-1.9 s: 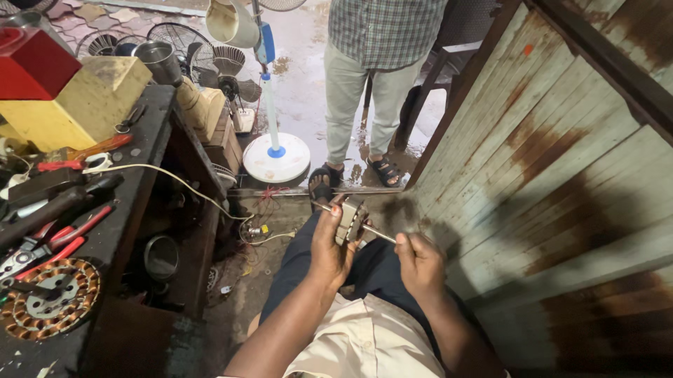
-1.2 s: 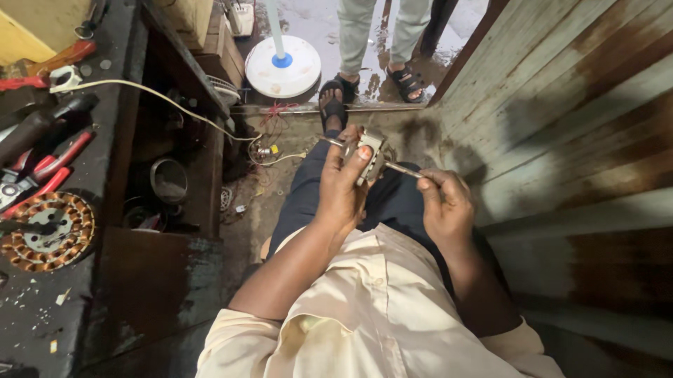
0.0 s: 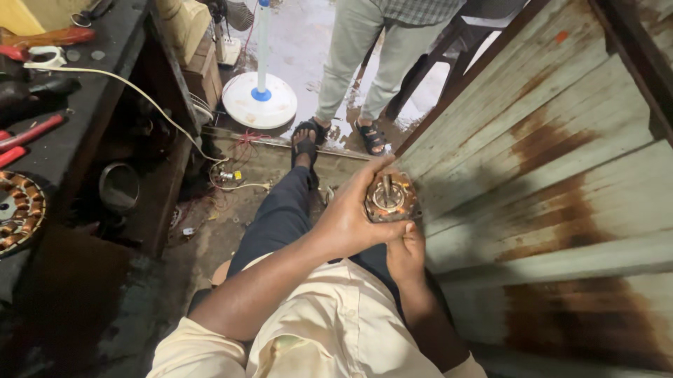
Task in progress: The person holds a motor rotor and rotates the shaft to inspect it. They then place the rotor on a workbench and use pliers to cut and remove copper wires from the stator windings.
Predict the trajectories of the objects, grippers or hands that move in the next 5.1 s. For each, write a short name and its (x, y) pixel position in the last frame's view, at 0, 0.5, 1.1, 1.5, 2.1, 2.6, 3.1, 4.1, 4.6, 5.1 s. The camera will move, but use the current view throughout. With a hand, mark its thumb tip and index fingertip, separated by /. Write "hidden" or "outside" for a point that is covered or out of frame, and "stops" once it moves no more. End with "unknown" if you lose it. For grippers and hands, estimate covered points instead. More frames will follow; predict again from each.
small motor with copper windings and steel shaft: (392, 196) (391, 193) (393, 198) (396, 202) (398, 206) (398, 206) (397, 199) (379, 204) (385, 197) (388, 202)
left hand: (407, 228)/(389, 154) (409, 223)/(388, 152) (408, 232)/(393, 156) (410, 235)/(397, 160) (412, 240)/(394, 160) (393, 248)/(390, 161) (402, 237)/(386, 156) (371, 236)/(380, 174) (388, 230)/(384, 168) (402, 236)/(381, 176)
right hand: (394, 222)/(392, 194) (391, 220)/(380, 205) (385, 219)/(384, 199) (389, 216)/(398, 185) (390, 218)/(396, 187) (394, 213)/(396, 182) (398, 217)/(394, 184) (407, 221)/(385, 193) (389, 221)/(375, 204) (386, 220)/(384, 200)

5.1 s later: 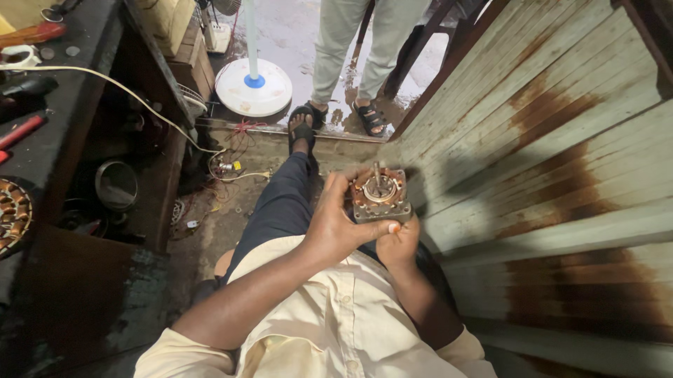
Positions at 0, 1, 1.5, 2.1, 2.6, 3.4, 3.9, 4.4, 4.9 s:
small motor with copper windings and steel shaft: (380, 195) (375, 208) (372, 212) (350, 191) (354, 195) (339, 191) (333, 190) (331, 190) (337, 190)
left hand: (395, 229)/(368, 170) (368, 241)/(373, 185) (365, 248)/(371, 186) (354, 199)/(344, 187) (343, 219)/(352, 182) (347, 206)/(338, 190) (330, 193)/(329, 179) (317, 188)/(330, 170) (306, 182)/(339, 171)
right hand: (381, 213)/(378, 193) (371, 226)/(369, 210) (370, 231)/(366, 205) (359, 208)/(355, 208) (368, 214)/(367, 215) (353, 212)/(357, 205) (352, 209)/(353, 198) (352, 219)/(359, 196) (388, 239)/(398, 230)

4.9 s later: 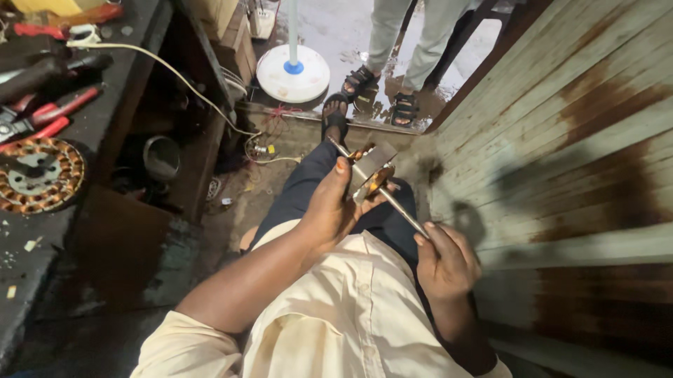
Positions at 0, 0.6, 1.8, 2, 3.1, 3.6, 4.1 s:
small motor with copper windings and steel shaft: (370, 174) (362, 174) (357, 167) (356, 168) (349, 159) (352, 160) (355, 162)
left hand: (339, 163)/(374, 156) (332, 164)/(366, 150) (329, 157)/(360, 146) (328, 157)/(357, 145) (315, 155)/(344, 140) (320, 154)/(354, 142) (323, 156)/(356, 144)
right hand: (418, 231)/(430, 223) (413, 213)/(416, 214) (398, 209)/(407, 201) (403, 207)/(408, 207) (402, 205)/(414, 200) (400, 208)/(409, 205) (396, 213)/(411, 201)

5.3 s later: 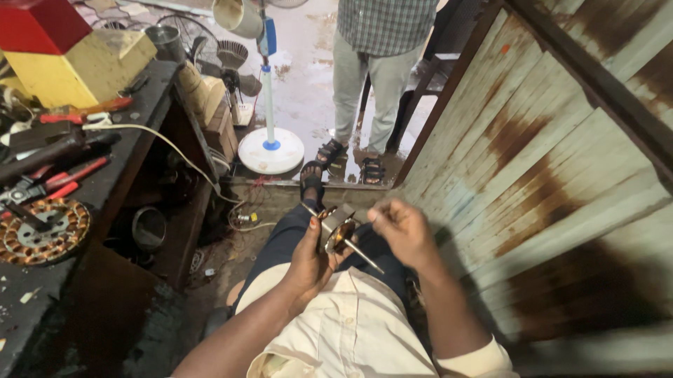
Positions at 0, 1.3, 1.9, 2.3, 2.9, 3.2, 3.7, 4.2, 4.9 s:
small motor with copper windings and steel shaft: (336, 228) (338, 212) (331, 214) (329, 215) stops
left hand: (312, 217)/(340, 211) (311, 206)/(339, 200) (290, 206)/(332, 197) (296, 202)/(329, 195) (289, 203)/(325, 195) (291, 204)/(328, 196) (291, 201)/(328, 194) (292, 203)/(328, 195) (291, 204)/(327, 199)
right hand: (373, 215)/(373, 214) (370, 260)/(381, 234) (376, 252)/(382, 243) (379, 244)/(386, 252) (371, 249)/(377, 240) (374, 247)/(381, 246) (369, 251)/(379, 240) (376, 246)/(383, 247) (370, 251)/(378, 242)

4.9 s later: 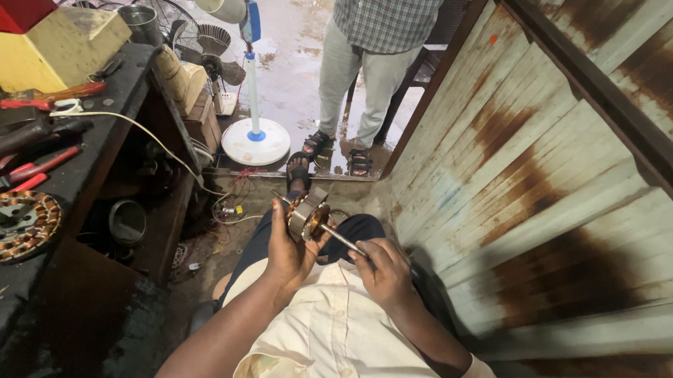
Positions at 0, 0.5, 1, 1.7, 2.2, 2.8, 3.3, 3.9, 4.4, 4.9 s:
left hand: (273, 202)/(310, 198) (274, 203)/(310, 198) (275, 203)/(312, 197) (275, 202)/(313, 199) (273, 204)/(311, 198) (281, 206)/(314, 201) stops

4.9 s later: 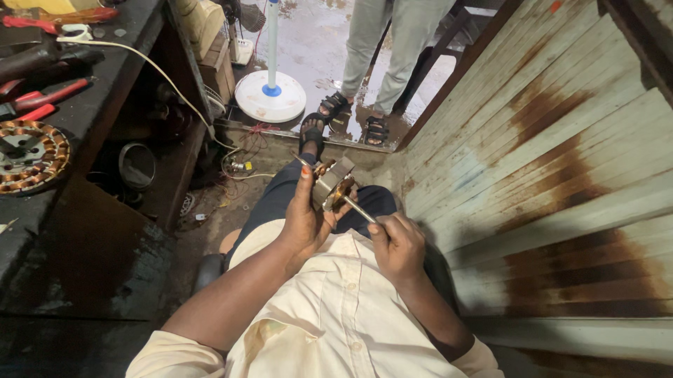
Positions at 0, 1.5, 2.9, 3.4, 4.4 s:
small motor with copper windings and steel shaft: (333, 185) (331, 189) (281, 193) (309, 187) (334, 184)
left hand: (303, 170)/(334, 168) (300, 175)/(333, 173) (250, 188)/(281, 179) (291, 183)/(307, 171) (313, 186)/(330, 159)
right hand: (371, 221)/(377, 224) (371, 225)/(374, 228) (310, 230)/(322, 215) (343, 214)/(347, 208) (363, 202)/(347, 207)

